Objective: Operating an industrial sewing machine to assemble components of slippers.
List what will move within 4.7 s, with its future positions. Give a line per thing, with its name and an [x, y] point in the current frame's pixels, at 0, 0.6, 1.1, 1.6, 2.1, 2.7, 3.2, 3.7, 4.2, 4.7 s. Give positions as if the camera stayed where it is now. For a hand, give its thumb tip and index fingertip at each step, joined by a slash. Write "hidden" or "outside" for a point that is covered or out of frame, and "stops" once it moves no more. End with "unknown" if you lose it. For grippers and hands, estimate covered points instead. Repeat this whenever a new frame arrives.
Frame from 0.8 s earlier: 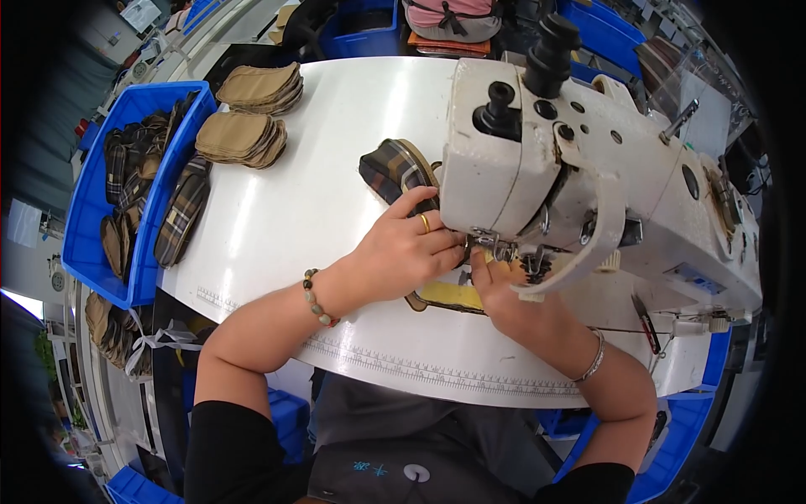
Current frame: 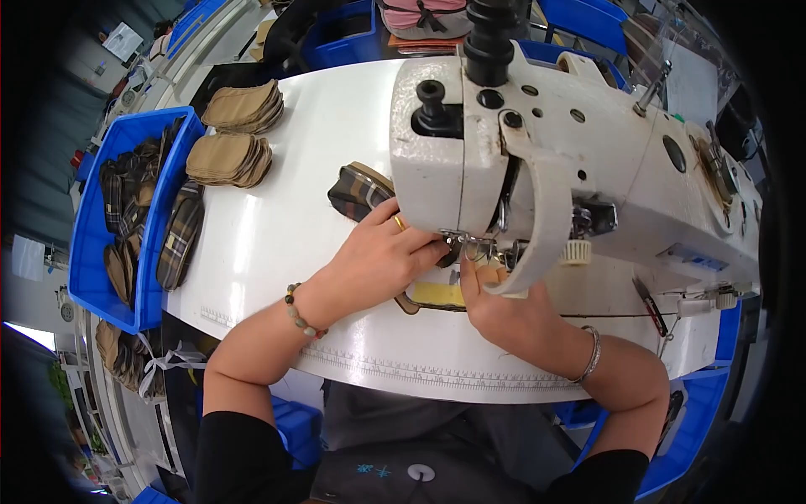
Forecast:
plaid slipper piece with tan lining: [375, 204] [369, 215] [366, 212] [351, 285] [446, 347] [676, 431] hidden hidden hidden hidden
tan oval fabric piece: [223, 155] [223, 155] [223, 155] [223, 155] [223, 155] [223, 155] [223, 155] [223, 154] [356, 262] [378, 264]
left hand: [422, 265]/[438, 250] [422, 268]/[439, 252] [420, 253]/[436, 236] [394, 325]/[406, 321] [446, 417]/[454, 419] [369, 344]/[365, 344] [358, 320]/[357, 305] [243, 160]/[243, 157] [391, 273]/[386, 267] [199, 237]/[177, 220]
right hand: [487, 294]/[477, 270] [479, 298]/[468, 270] [478, 296]/[468, 267] [457, 297]/[457, 281] [502, 381]/[498, 369] [670, 465]/[678, 455] [598, 354]/[603, 346] [449, 324]/[440, 320] [432, 336]/[415, 300] [437, 336]/[431, 289]

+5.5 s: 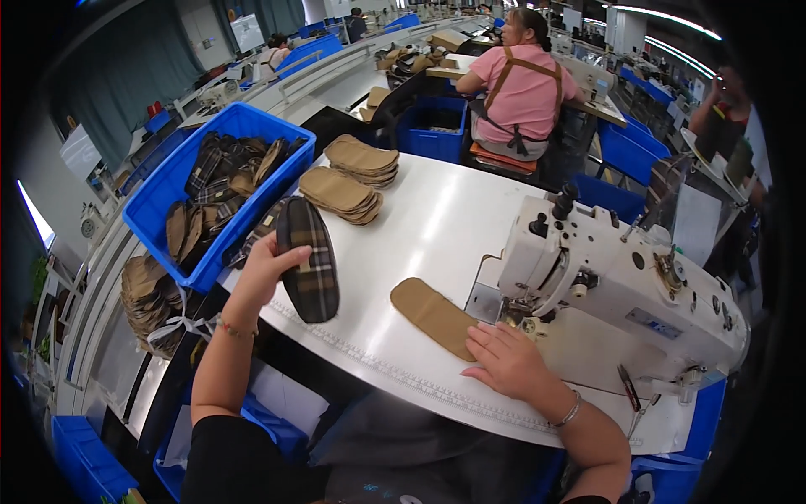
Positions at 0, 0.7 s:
plaid slipper piece with small label: [307, 260] [437, 372]
left hand: [310, 250]/[312, 238] [349, 349]/[376, 359]
right hand: [466, 375]/[474, 344] [475, 359]/[473, 367]

